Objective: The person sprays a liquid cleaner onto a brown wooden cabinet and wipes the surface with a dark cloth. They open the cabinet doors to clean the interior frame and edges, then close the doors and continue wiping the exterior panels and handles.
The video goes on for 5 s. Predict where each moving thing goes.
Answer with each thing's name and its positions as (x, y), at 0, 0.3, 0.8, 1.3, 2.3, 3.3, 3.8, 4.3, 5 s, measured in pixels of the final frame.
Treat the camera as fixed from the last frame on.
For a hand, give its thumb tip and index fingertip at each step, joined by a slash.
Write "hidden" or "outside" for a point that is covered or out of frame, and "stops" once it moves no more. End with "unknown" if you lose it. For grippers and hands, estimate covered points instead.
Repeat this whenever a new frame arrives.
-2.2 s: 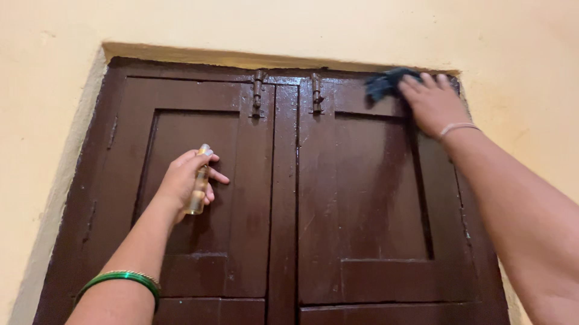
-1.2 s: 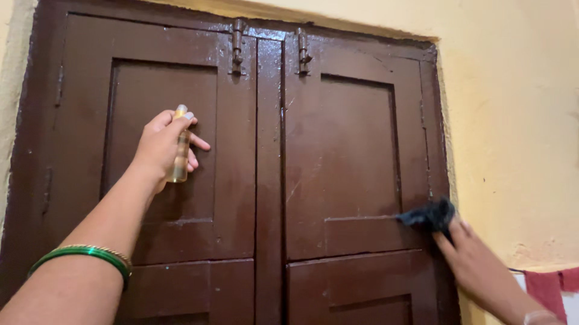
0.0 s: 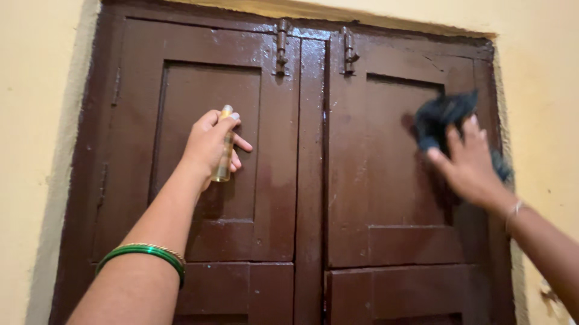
small clear spray bottle with gold collar: (223, 144) (226, 146) (227, 146) (226, 147) (224, 147) (229, 145) (227, 186) (216, 303) outside
dark blue cloth: (452, 126) (452, 230) (352, 165) (481, 120) (498, 252) outside (354, 289) outside outside
left hand: (235, 116)/(236, 125) (236, 118)/(237, 126) (236, 119)/(236, 128) (237, 120)/(238, 128) (234, 119)/(237, 126) (236, 118)/(237, 125) (236, 158)/(236, 162) (234, 274)/(236, 274) outside
right hand: (431, 154)/(452, 126) (425, 270)/(438, 223) (328, 199)/(339, 162) (450, 125)/(476, 108) (467, 274)/(483, 265) outside/(470, 319) outside/(331, 282) outside outside

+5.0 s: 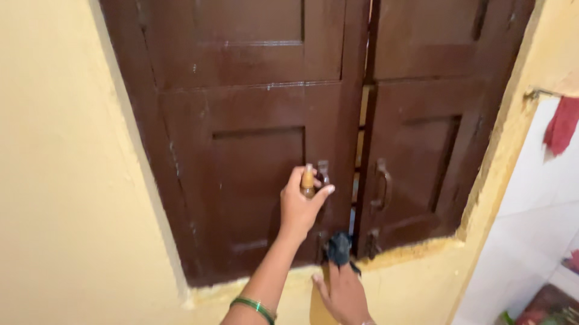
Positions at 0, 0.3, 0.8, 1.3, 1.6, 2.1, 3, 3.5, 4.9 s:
small clear spray bottle with gold collar: (308, 188) (298, 215) (176, 278) (157, 288) (160, 286) (238, 291) (351, 282) (356, 286) (353, 287)
dark blue cloth: (340, 250) (343, 258) (298, 257) (234, 271) (225, 279) (299, 278) (371, 261) (440, 245) (444, 247)
left hand: (330, 186)/(314, 174) (315, 209)/(304, 200) (197, 263)/(188, 256) (175, 272)/(164, 274) (180, 272)/(170, 276) (254, 280)/(247, 281) (366, 274)/(358, 271) stops
right hand: (316, 274)/(332, 251) (324, 280)/(339, 255) (242, 281)/(269, 257) (224, 303)/(207, 288) (232, 291)/(211, 274) (303, 295)/(303, 274) (377, 283)/(369, 268) (448, 254)/(446, 241) (449, 258)/(449, 244)

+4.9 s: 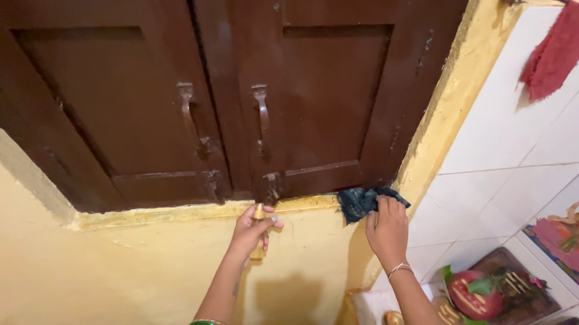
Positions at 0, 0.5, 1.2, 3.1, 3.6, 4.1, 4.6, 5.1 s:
small clear spray bottle with gold collar: (259, 231) (256, 232) (257, 231) outside outside outside outside outside
dark blue cloth: (369, 202) (367, 204) (380, 169) hidden hidden hidden outside outside
left hand: (274, 219)/(271, 212) (273, 219)/(271, 213) (273, 219)/(272, 213) outside outside outside outside outside
right hand: (371, 214)/(376, 199) (368, 216)/(377, 200) (394, 160)/(396, 151) unknown

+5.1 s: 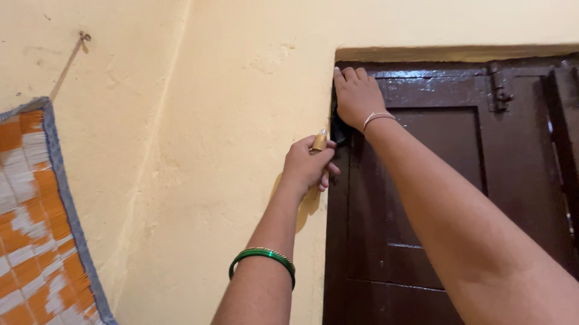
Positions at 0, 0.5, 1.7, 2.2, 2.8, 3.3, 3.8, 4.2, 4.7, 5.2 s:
small clear spray bottle with gold collar: (318, 152) (316, 150) (319, 160) (320, 159) (320, 159) (326, 179) (323, 202) (323, 203) (323, 204) (323, 209)
dark blue cloth: (342, 122) (340, 189) outside (358, 270) outside outside (344, 245) (328, 324) outside outside
left hand: (330, 152)/(332, 145) (329, 148)/(332, 146) (329, 164)/(329, 152) (329, 162)/(329, 151) (329, 163)/(330, 151) (331, 183)/(328, 171) (328, 206)/(329, 184) (327, 207)/(329, 185) (326, 211)/(329, 184) (325, 216)/(332, 181)
right hand: (343, 95)/(338, 68) (344, 184)/(333, 155) outside (372, 294)/(354, 277) outside outside (352, 246)/(342, 235) outside/(329, 298) outside outside

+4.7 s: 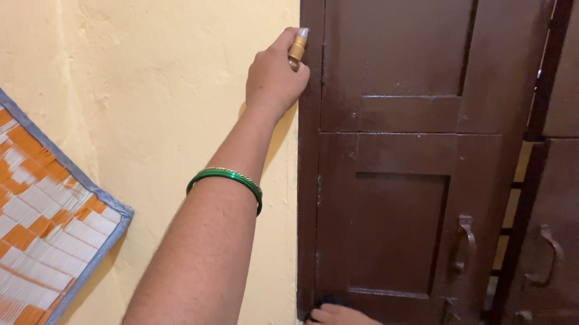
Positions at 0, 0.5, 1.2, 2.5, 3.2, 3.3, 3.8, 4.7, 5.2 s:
small clear spray bottle with gold collar: (295, 60) (294, 66) (297, 87) (295, 183) (421, 135) (418, 135) (417, 135) (417, 138) (421, 141)
dark blue cloth: (324, 305) (320, 223) (312, 312) (381, 289) (522, 96) (506, 115) (499, 202) (530, 119) (474, 230)
left hand: (298, 68)/(300, 34) (297, 73)/(304, 29) (299, 94)/(301, 55) (294, 191)/(296, 164) (426, 148)/(422, 126) (427, 147)/(417, 128) (424, 146)/(414, 128) (425, 149)/(415, 131) (427, 151)/(422, 131)
right hand: outside (329, 229)/(315, 219) outside/(321, 321) (397, 292)/(390, 288) (533, 86)/(520, 78) (532, 114)/(514, 104) (513, 217)/(505, 210) (551, 122)/(533, 118) (502, 255)/(490, 251)

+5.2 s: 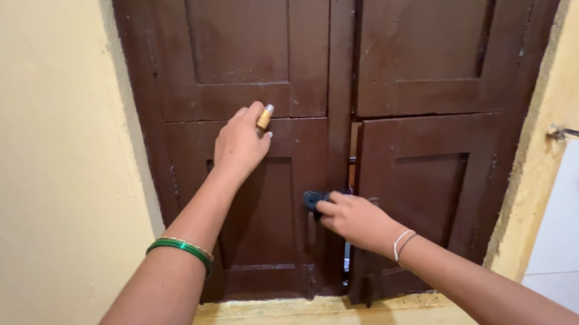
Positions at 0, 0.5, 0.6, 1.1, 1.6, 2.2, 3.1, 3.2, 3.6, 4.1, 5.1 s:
dark blue cloth: (318, 203) (333, 204) (334, 207) hidden hidden (331, 246) (321, 284) (314, 287) (305, 295) (349, 216) (356, 203)
brown wooden shutter door with handle: (425, 203) (425, 203) (433, 212) (463, 217) (568, 221) (540, 230) stops
brown wooden shutter door with handle: (253, 211) (253, 211) (253, 211) (253, 211) (253, 211) (253, 211) (251, 212) (251, 212) (250, 216) (242, 218) (257, 226)
left hand: (268, 134)/(260, 115) (270, 132)/(264, 116) (272, 130)/(265, 115) (275, 128)/(262, 117) (279, 126)/(262, 117) (278, 125)/(263, 115) (279, 129)/(264, 114) (280, 130)/(263, 115) (280, 132)/(261, 115) (278, 135)/(260, 116) (280, 142)/(258, 111)
right hand: (338, 223)/(330, 221) (345, 223)/(338, 212) (348, 227)/(342, 215) (383, 266)/(384, 255) (370, 284)/(378, 283) (311, 200)/(331, 206) (309, 227)/(313, 237) (309, 229)/(313, 239) (309, 235)/(311, 245) (338, 168)/(348, 165) (309, 122)/(321, 123)

